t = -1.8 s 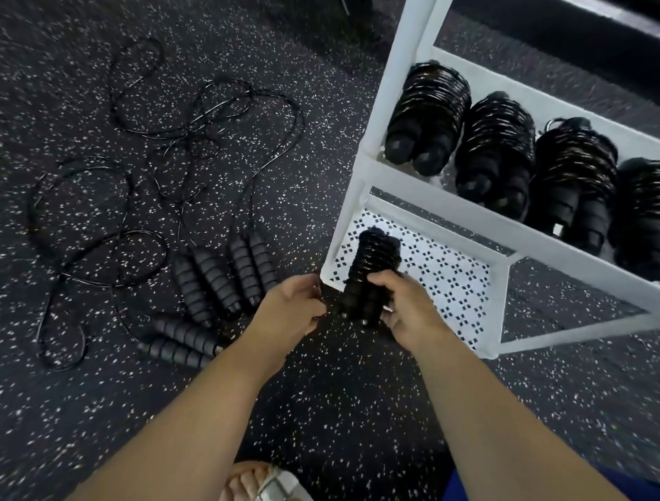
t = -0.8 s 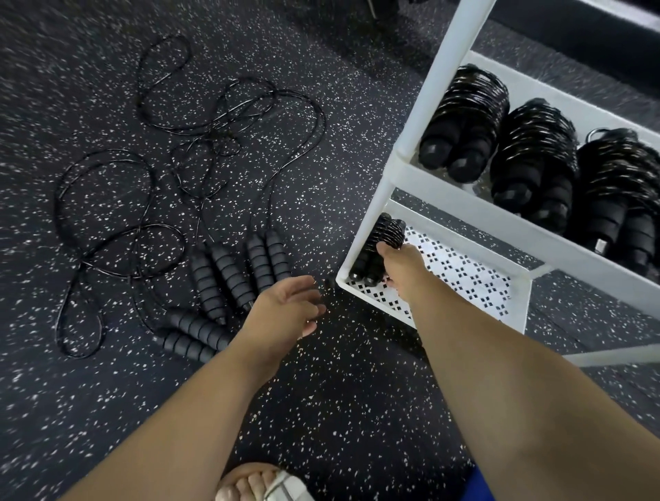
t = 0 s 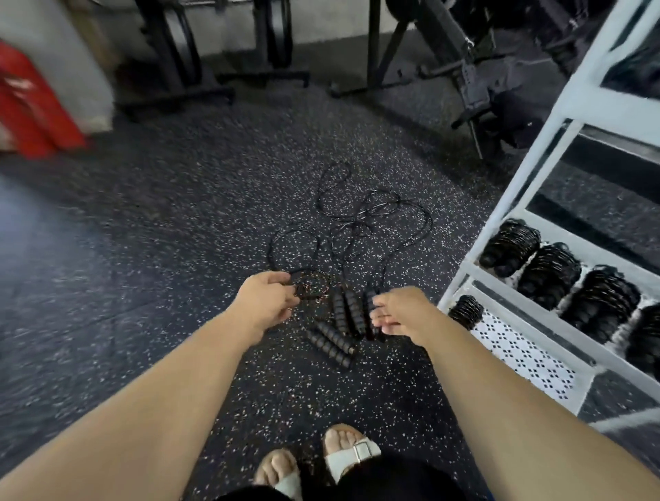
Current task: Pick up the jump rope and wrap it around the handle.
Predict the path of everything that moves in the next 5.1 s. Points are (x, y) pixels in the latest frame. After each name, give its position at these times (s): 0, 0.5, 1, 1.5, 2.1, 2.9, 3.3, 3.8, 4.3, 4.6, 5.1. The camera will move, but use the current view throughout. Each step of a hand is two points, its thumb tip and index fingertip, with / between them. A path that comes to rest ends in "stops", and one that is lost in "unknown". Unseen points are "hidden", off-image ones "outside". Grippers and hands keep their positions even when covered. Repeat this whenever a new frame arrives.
black jump rope with foam handles: (330, 343) (330, 343) (330, 343) (328, 347) (279, 344) (246, 314) (169, 282) outside outside outside outside
left hand: (289, 294)/(290, 279) (283, 315)/(284, 306) (326, 317)/(304, 327) (336, 337)/(295, 329) (299, 353)/(262, 325) (261, 322)/(236, 309) (196, 289)/(163, 273) (46, 304)/(35, 240) outside outside outside
right hand: (376, 306)/(371, 309) (349, 289)/(344, 289) (337, 295)/(330, 294) (342, 301)/(334, 299) (335, 308)/(327, 306) (307, 291)/(299, 292) (252, 279)/(244, 285) (182, 271)/(196, 244) (159, 257)/(155, 278) (167, 250)/(161, 268) outside

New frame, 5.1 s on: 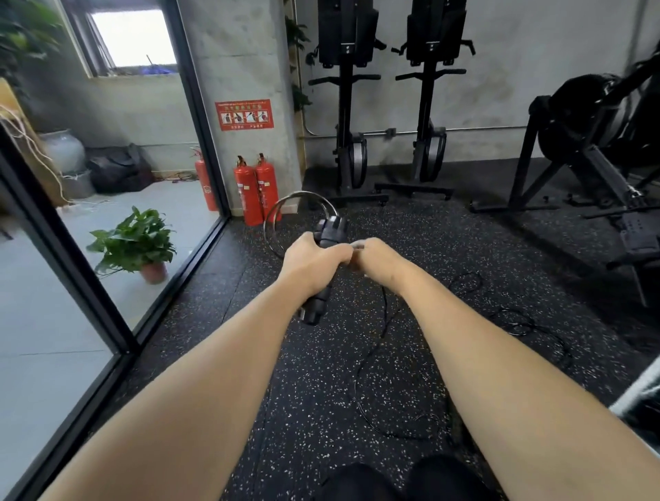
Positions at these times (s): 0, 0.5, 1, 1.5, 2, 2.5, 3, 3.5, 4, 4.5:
black jump rope with foam handles: (324, 269) (250, 268) (228, 270) (280, 254) (215, 268) (276, 265) (226, 287) (236, 282) (273, 296) (291, 302)
left hand: (349, 253)/(334, 251) (269, 250)/(260, 254) (254, 264)/(228, 260) (301, 258)/(275, 242) (234, 271)/(209, 261) (299, 253)/(296, 256) (247, 275)/(230, 274) (261, 279)/(238, 271) (291, 303)/(280, 289) (298, 322)/(295, 298)
right hand: (352, 264)/(343, 272) (380, 270)/(374, 280) (375, 258)/(366, 269) (302, 267)/(291, 275) (359, 279)/(365, 301) (296, 237)/(321, 253) (342, 252)/(362, 263) (351, 257)/(364, 263) (385, 284)/(378, 279) (334, 274)/(339, 293)

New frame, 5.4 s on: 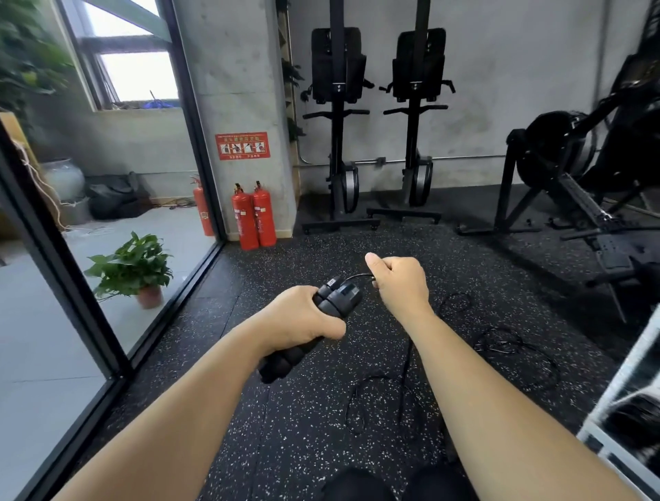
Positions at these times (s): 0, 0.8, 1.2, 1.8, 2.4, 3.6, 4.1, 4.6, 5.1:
black jump rope with foam handles: (313, 325) (319, 324) (308, 306) (319, 313) (285, 304) (348, 320) (335, 323) (329, 337) (316, 336)
left hand: (339, 332)/(325, 317) (344, 334)/(330, 318) (336, 310)/(316, 300) (345, 321)/(335, 304) (306, 314)/(302, 305) (346, 340)/(341, 314) (350, 334)/(335, 322) (349, 346)/(338, 332) (336, 331)/(326, 332)
right hand: (372, 254)/(383, 286) (378, 246)/(389, 280) (396, 252)/(399, 286) (348, 289)/(349, 293) (367, 265)/(387, 294) (337, 282)/(353, 299) (349, 327)/(352, 333) (342, 316)/(338, 326) (324, 311)/(332, 335)

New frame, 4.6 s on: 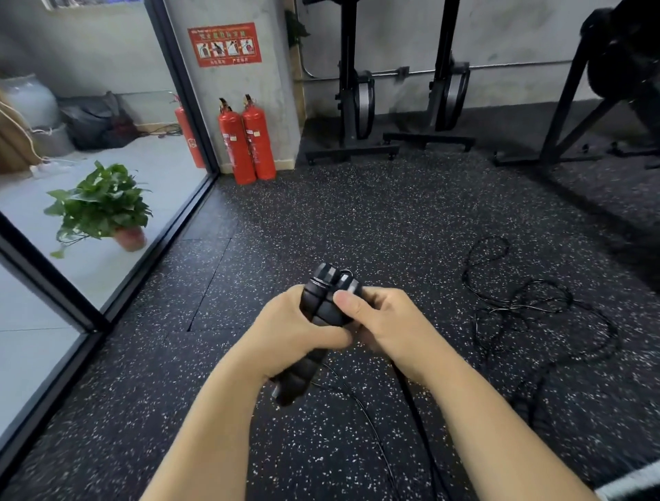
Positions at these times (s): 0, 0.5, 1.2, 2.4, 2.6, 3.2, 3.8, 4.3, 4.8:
black jump rope with foam handles: (317, 329) (291, 330) (322, 359) (334, 341) (309, 333) (280, 331) (381, 393) (418, 398) (377, 328)
left hand: (350, 344)/(332, 318) (328, 321)/(309, 324) (322, 381)/(303, 354) (378, 378)/(367, 346) (337, 341)/(321, 334) (310, 339)/(288, 337) (356, 407)/(351, 376) (391, 423)/(392, 390) (388, 372)/(378, 322)
right hand: (338, 294)/(332, 310) (307, 286)/(321, 328) (299, 304)/(358, 336) (374, 305)/(381, 330) (352, 298)/(362, 343) (336, 293)/(368, 328) (331, 303)/(394, 338) (361, 310)/(384, 337) (378, 344)/(377, 356)

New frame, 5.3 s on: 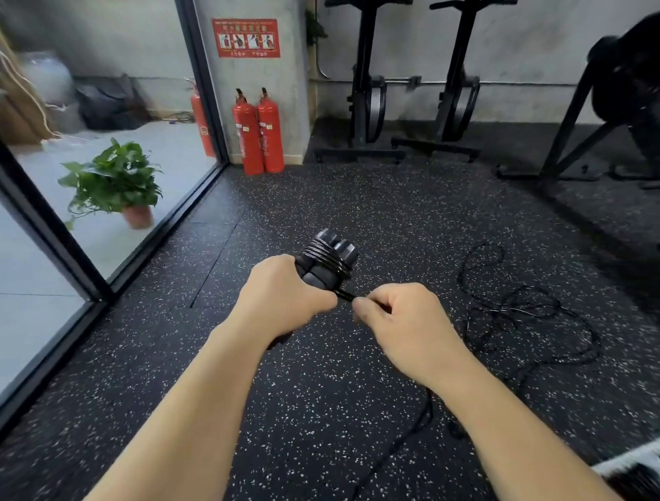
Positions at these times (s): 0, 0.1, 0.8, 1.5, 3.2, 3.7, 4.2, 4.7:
black jump rope with foam handles: (321, 271) (319, 270) (312, 268) (412, 350) (411, 339) (422, 348) (408, 313) (356, 274)
left hand: (324, 297)/(306, 293) (323, 298)/(305, 292) (323, 291)/(304, 291) (384, 343)/(377, 340) (392, 364)/(383, 330) (400, 362)/(405, 341) (405, 345)/(401, 281) (366, 301)/(344, 259)
right hand: (354, 296)/(367, 324) (355, 285)/(379, 322) (357, 294)/(416, 328) (369, 265)/(424, 297) (401, 250)/(412, 284) (385, 306)/(417, 321) (402, 309)/(392, 311) (371, 295)/(362, 317)

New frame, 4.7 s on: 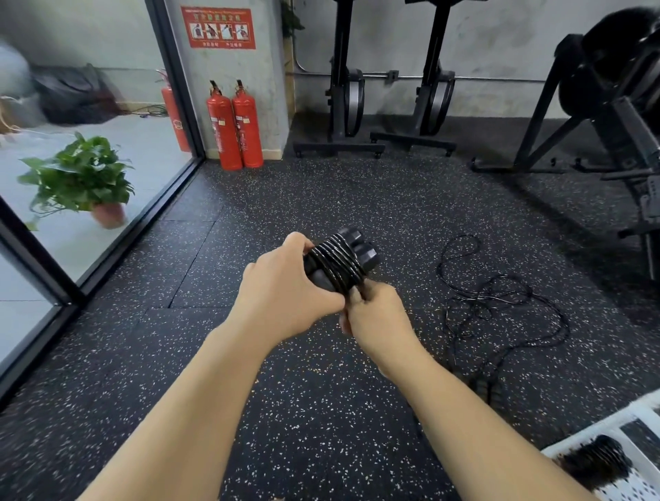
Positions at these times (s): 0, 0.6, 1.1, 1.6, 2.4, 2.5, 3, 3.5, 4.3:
black jump rope with foam handles: (334, 265) (345, 262) (345, 260) (290, 250) (374, 327) (383, 340) (402, 346) (390, 287) (316, 255)
left hand: (344, 293)/(321, 251) (353, 284)/(322, 236) (349, 292)/(318, 272) (296, 279)/(275, 269) (343, 338)/(346, 309) (351, 347)/(350, 321) (367, 345)/(372, 328) (382, 323)/(388, 271) (315, 292)/(301, 273)
right hand: (350, 287)/(340, 309) (329, 267)/(351, 299) (340, 258)/(353, 292) (336, 274)/(355, 312) (350, 252)/(415, 280) (350, 252)/(413, 281) (363, 278)/(413, 298) (384, 302)/(382, 311) (324, 299)/(327, 321)

